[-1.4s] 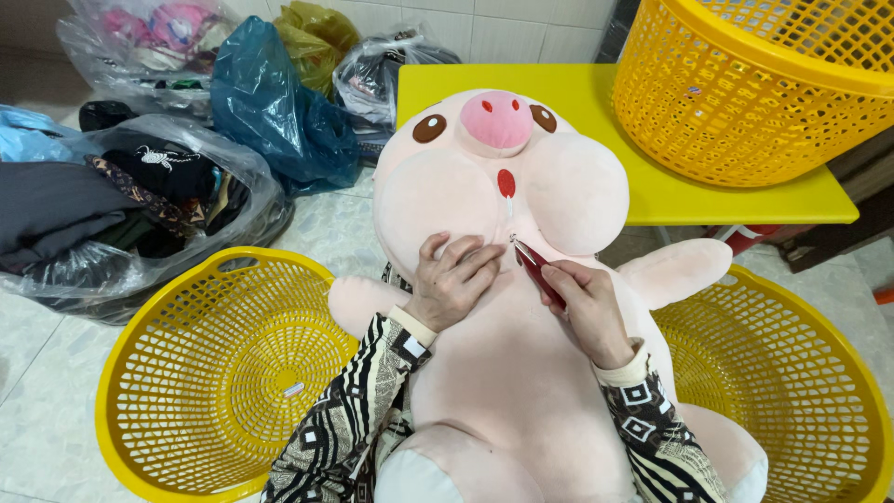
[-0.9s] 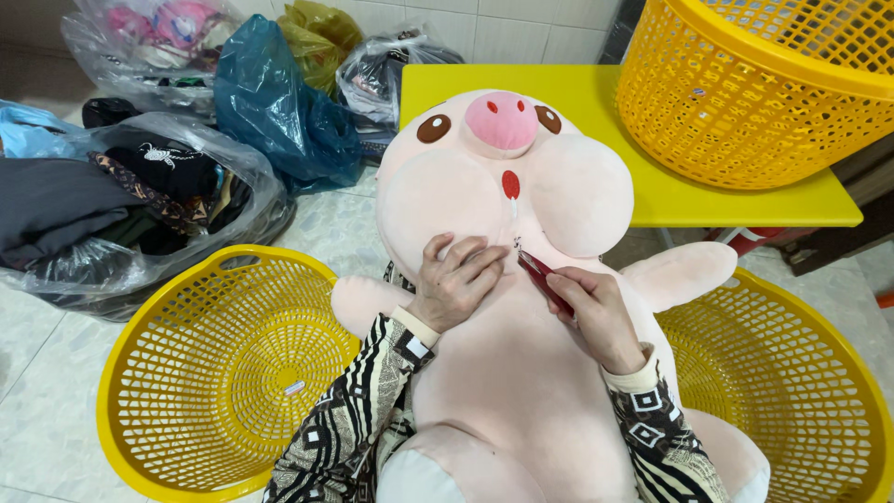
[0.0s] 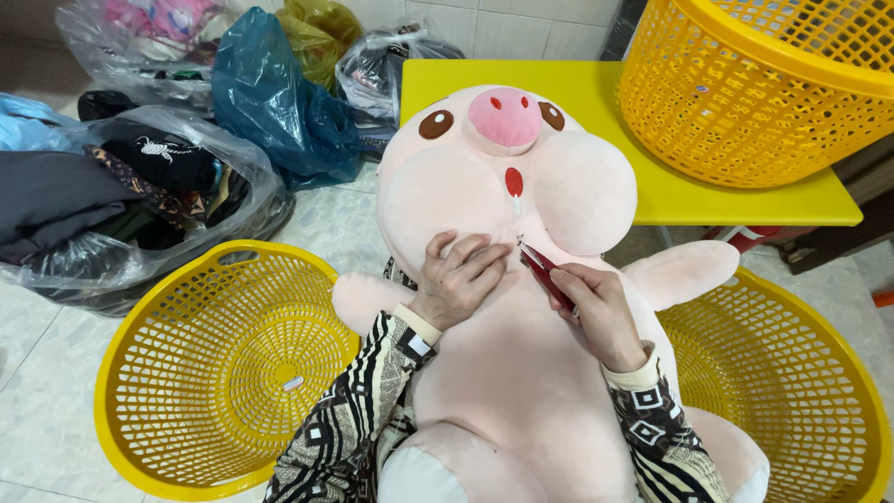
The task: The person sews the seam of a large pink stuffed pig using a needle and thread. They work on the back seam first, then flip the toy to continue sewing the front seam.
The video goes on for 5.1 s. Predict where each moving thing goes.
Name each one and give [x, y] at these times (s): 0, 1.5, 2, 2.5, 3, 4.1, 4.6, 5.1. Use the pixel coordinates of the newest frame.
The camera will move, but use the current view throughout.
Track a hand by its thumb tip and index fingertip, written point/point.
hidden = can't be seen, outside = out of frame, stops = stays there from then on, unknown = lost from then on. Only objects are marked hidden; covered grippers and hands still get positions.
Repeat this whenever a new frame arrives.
large pink stuffed pig: [525, 293] [527, 294] [528, 293] [528, 295] [518, 292] [517, 308] [512, 306] [511, 303]
red thread snips: [548, 278] [551, 270] [548, 264] [548, 264] [555, 282] [569, 250] [532, 243] [557, 269]
left hand: [499, 269]/[500, 264] [504, 269]/[502, 266] [505, 271]/[500, 272] [504, 275]/[500, 274] [484, 248]/[484, 241] [488, 278]/[492, 276] [486, 275]/[487, 267] [491, 272]/[501, 261]
right hand: [559, 275]/[545, 287] [562, 265]/[544, 275] [554, 259]/[542, 259] [557, 259]/[544, 258] [564, 274]/[545, 285] [535, 265]/[558, 256] [525, 255]/[540, 235] [563, 277]/[546, 271]

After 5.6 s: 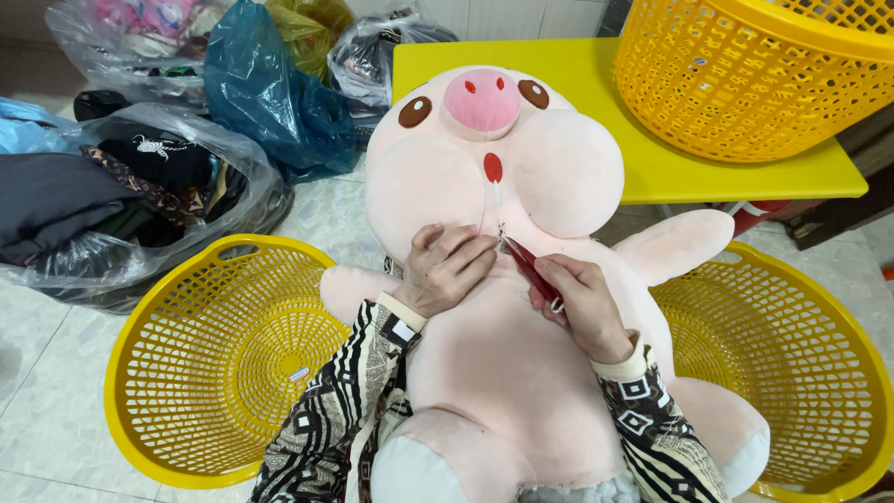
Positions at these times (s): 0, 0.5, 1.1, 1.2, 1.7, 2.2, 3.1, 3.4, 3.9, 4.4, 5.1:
left hand: [486, 263]/[489, 254] [482, 262]/[486, 249] [483, 260]/[484, 247] [484, 259]/[484, 247] [482, 259]/[484, 248] [482, 260]/[484, 248] [490, 247]/[486, 231] [495, 250]/[482, 236] [484, 253]/[480, 232] [507, 240]/[490, 222] [511, 239]/[496, 226]
right hand: [543, 261]/[527, 278] [538, 259]/[524, 275] [536, 259]/[521, 272] [536, 258]/[521, 273] [538, 257]/[521, 271] [532, 251]/[517, 262] [542, 259]/[523, 269] [535, 259]/[521, 275] [531, 250]/[519, 265] [543, 250]/[527, 259] [543, 254]/[527, 258]

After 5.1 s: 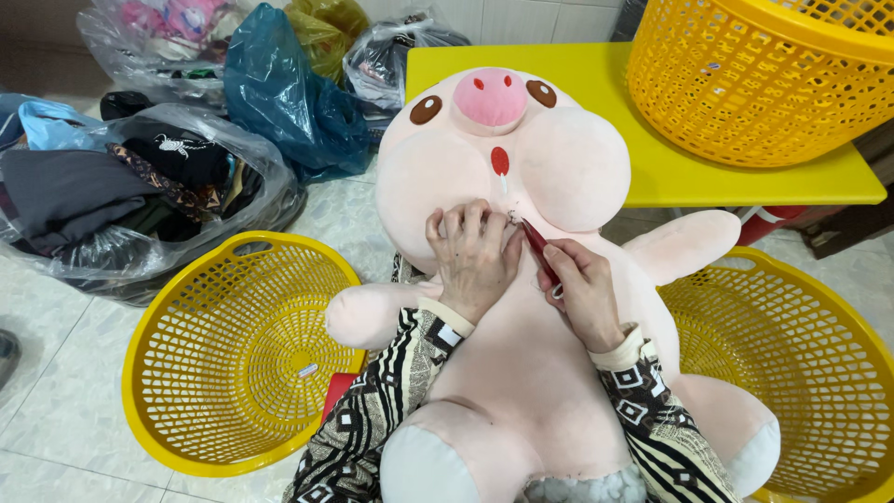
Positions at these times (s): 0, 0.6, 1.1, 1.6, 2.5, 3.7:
red thread snips: [542, 254] [544, 263] [539, 270] [538, 269] [539, 262] [560, 226]
left hand: [519, 235]/[504, 223] [505, 245]/[505, 237] [503, 248]/[501, 243] [503, 247]/[501, 241] [503, 253]/[508, 246] [520, 232]/[517, 225]
right hand: [551, 250]/[535, 255] [555, 255]/[539, 265] [553, 260]/[532, 273] [550, 259]/[531, 271] [548, 253]/[531, 260] [541, 230]/[542, 232]

